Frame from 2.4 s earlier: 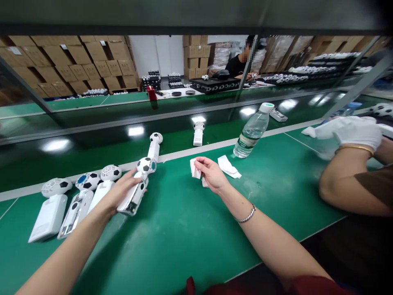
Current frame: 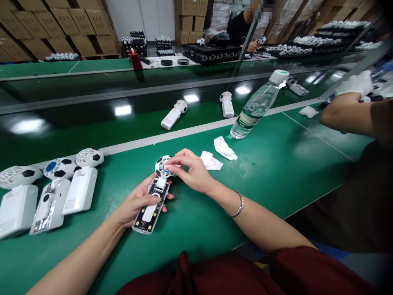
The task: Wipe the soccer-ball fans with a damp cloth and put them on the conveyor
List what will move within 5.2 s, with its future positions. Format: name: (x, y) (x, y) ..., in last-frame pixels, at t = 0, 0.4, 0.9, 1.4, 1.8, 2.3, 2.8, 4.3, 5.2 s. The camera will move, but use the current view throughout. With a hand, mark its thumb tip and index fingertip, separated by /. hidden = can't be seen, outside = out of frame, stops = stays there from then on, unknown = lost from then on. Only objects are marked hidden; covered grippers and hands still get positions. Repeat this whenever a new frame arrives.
small white wiping cloth: (168, 167) (178, 160) (180, 166) (179, 153) (166, 163) (165, 168) (168, 161) (175, 159) (165, 164)
soccer-ball fan: (154, 195) (137, 133) (122, 123) stops
soccer-ball fan: (82, 181) (82, 181) (64, 178) (140, 198) (149, 198) (148, 198) (149, 196) (189, 101) (189, 101)
soccer-ball fan: (52, 197) (52, 197) (52, 197) (52, 197) (52, 197) (52, 197) (52, 197) (100, 193) (152, 185)
left hand: (160, 197)/(164, 173) (149, 135)/(148, 129) (104, 176)/(81, 155) (150, 181)/(155, 172) (161, 186)/(164, 176) (161, 185)/(164, 174) (159, 188)/(163, 175) (117, 187)/(99, 167) (164, 189)/(151, 163)
right hand: (172, 163)/(169, 159) (180, 155)/(179, 156) (180, 166)/(177, 166) (180, 156)/(176, 154) (168, 165)/(163, 164) (167, 165)/(164, 164) (172, 161)/(169, 160) (176, 157)/(175, 157) (164, 165)/(165, 166)

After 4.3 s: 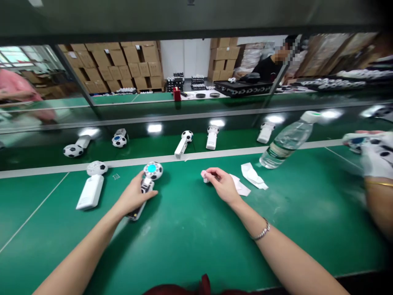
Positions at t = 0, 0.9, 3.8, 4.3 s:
small white wiping cloth: (204, 175) (197, 178) (207, 175) (199, 183)
soccer-ball fan: (144, 190) (182, 195) (226, 135) (226, 135)
soccer-ball fan: (120, 138) (120, 138) (181, 182) (190, 186)
left hand: (155, 189)/(144, 171) (192, 200)/(183, 175) (174, 200)/(183, 191) (187, 204)/(185, 184)
right hand: (206, 173)/(205, 174) (197, 179)/(196, 179) (208, 172)/(207, 173) (200, 183)/(199, 179)

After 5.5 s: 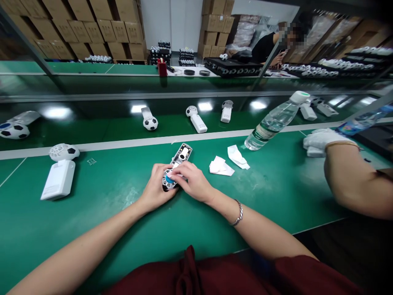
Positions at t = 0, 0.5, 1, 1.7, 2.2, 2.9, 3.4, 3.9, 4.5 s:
small white wiping cloth: (171, 175) (173, 173) (176, 169) (181, 167) (187, 163) (196, 158) (170, 172) (172, 174) (181, 164)
soccer-ball fan: (176, 168) (176, 167) (178, 168) (161, 116) (169, 116) (187, 114) stops
soccer-ball fan: (149, 120) (149, 120) (149, 120) (149, 120) (158, 133) (177, 162) (184, 164) (182, 166) (180, 165)
left hand: (174, 186)/(173, 169) (174, 186)/(173, 169) (174, 186)/(173, 168) (161, 130)/(151, 118) unknown
right hand: (174, 178)/(173, 176) (173, 178)/(171, 177) (176, 175)/(176, 175) (183, 168)/(183, 168) unknown

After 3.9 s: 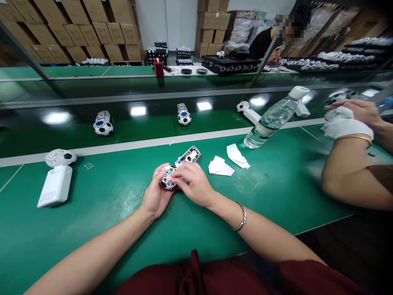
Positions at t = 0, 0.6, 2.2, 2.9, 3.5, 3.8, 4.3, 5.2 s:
small white wiping cloth: (171, 176) (179, 166) (186, 162) (177, 170) (176, 173) (172, 176) (179, 165) (189, 164)
soccer-ball fan: (178, 169) (177, 168) (235, 95) stops
soccer-ball fan: (103, 124) (103, 124) (169, 157) (179, 164) (178, 163) (179, 163) (178, 164) (175, 155)
left hand: (165, 171)/(167, 165) (163, 168)/(167, 164) (171, 176)/(166, 157) (178, 182)/(179, 165) (177, 182)/(178, 165) (177, 182)/(178, 165) (176, 182)/(178, 164) (174, 173)/(175, 156)
right hand: (173, 177)/(171, 176) (181, 166)/(180, 166) (187, 160)/(187, 160) (178, 172)/(178, 172) (179, 172)/(177, 170) (175, 176)/(174, 176) (182, 165)/(181, 165) (188, 160)/(189, 161)

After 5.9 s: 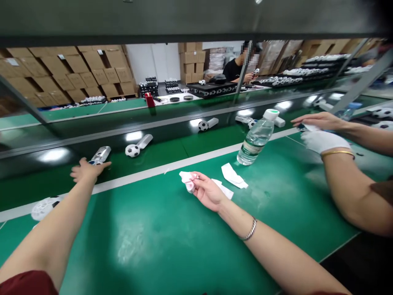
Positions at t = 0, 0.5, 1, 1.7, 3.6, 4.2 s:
small white wiping cloth: (187, 180) (185, 189) (168, 211) (167, 215) (190, 184) (191, 181)
soccer-ball fan: (44, 210) (44, 210) (44, 210) (44, 210) (117, 209) (165, 220)
soccer-ball fan: (98, 158) (137, 185) (175, 214) (172, 216) (167, 146) (167, 146)
left hand: (111, 159)/(90, 158) (142, 194)/(128, 179) (174, 222)/(167, 202) (175, 222)/(170, 203) (127, 212)/(121, 193) (168, 200)/(182, 203)
right hand: (193, 180)/(193, 176) (187, 190)/(185, 187) (173, 218)/(167, 220) (171, 215)/(167, 214) (190, 183)/(188, 181) (195, 178)/(194, 175)

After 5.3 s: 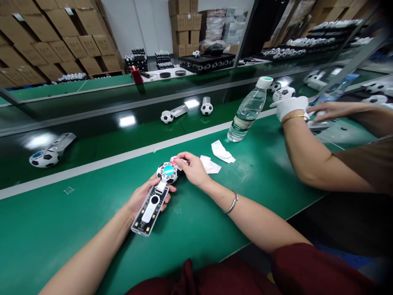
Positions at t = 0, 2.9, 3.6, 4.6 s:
small white wiping cloth: (175, 161) (253, 103) (246, 84) (146, 192)
clear plastic bottle: (248, 111) (228, 127) (230, 116) (221, 117)
soccer-ball fan: (154, 199) (160, 114) stops
soccer-ball fan: (51, 152) (103, 130) (130, 191) (141, 192)
left hand: (161, 180)/(166, 172) (126, 139)/(102, 134) (153, 199)/(147, 177) (157, 200)/(155, 182)
right hand: (175, 159)/(175, 160) (260, 96)/(253, 102) (248, 89)/(247, 79) (151, 198)/(146, 198)

